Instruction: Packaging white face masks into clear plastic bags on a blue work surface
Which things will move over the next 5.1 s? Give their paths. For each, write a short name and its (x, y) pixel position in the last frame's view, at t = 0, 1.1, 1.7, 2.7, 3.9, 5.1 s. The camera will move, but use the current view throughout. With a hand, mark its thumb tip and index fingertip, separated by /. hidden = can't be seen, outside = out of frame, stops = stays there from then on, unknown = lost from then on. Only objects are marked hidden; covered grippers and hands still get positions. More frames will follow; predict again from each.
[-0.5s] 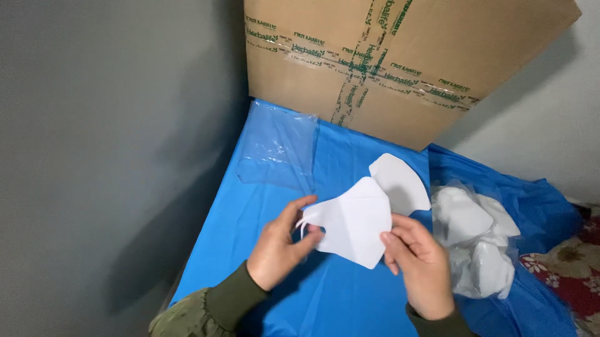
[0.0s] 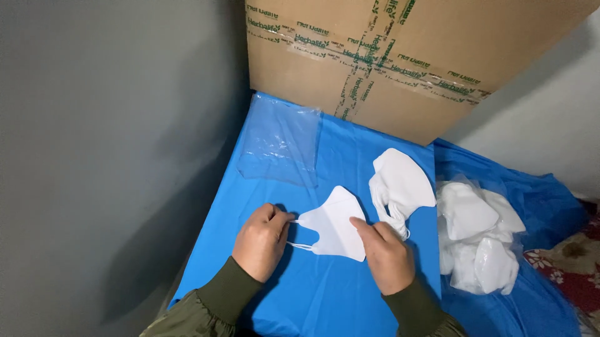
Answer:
white folded face mask: (405, 181) (405, 181) (403, 175) (343, 217) (336, 215) (337, 217)
left hand: (289, 221)/(292, 216) (291, 226)/(290, 209) (296, 228)/(291, 210) (298, 227)/(300, 202) (290, 217)/(289, 212) (295, 223)/(292, 206)
right hand: (364, 234)/(356, 217) (373, 232)/(375, 212) (409, 194)/(434, 174) (371, 234)/(377, 203) (365, 233)/(357, 214) (425, 193)/(431, 184)

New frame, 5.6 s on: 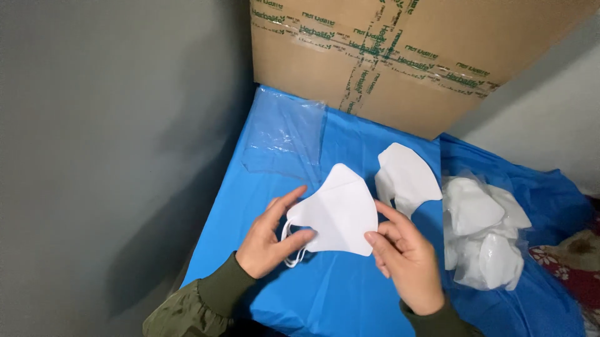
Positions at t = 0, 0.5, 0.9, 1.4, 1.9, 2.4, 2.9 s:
white folded face mask: (410, 176) (410, 176) (410, 176) (410, 176) (407, 173) (404, 172) (346, 203)
left hand: (307, 230)/(302, 188) (297, 219)/(303, 203) (294, 210)/(296, 204) (301, 217)/(297, 205) (305, 215)/(298, 203) (305, 215)/(298, 203) (310, 234)/(298, 182)
right hand: (371, 236)/(375, 201) (368, 229)/(370, 205) (366, 228)/(363, 209) (408, 219)/(408, 201) (418, 188)/(440, 171) (426, 190)/(436, 181) (379, 232)/(381, 204)

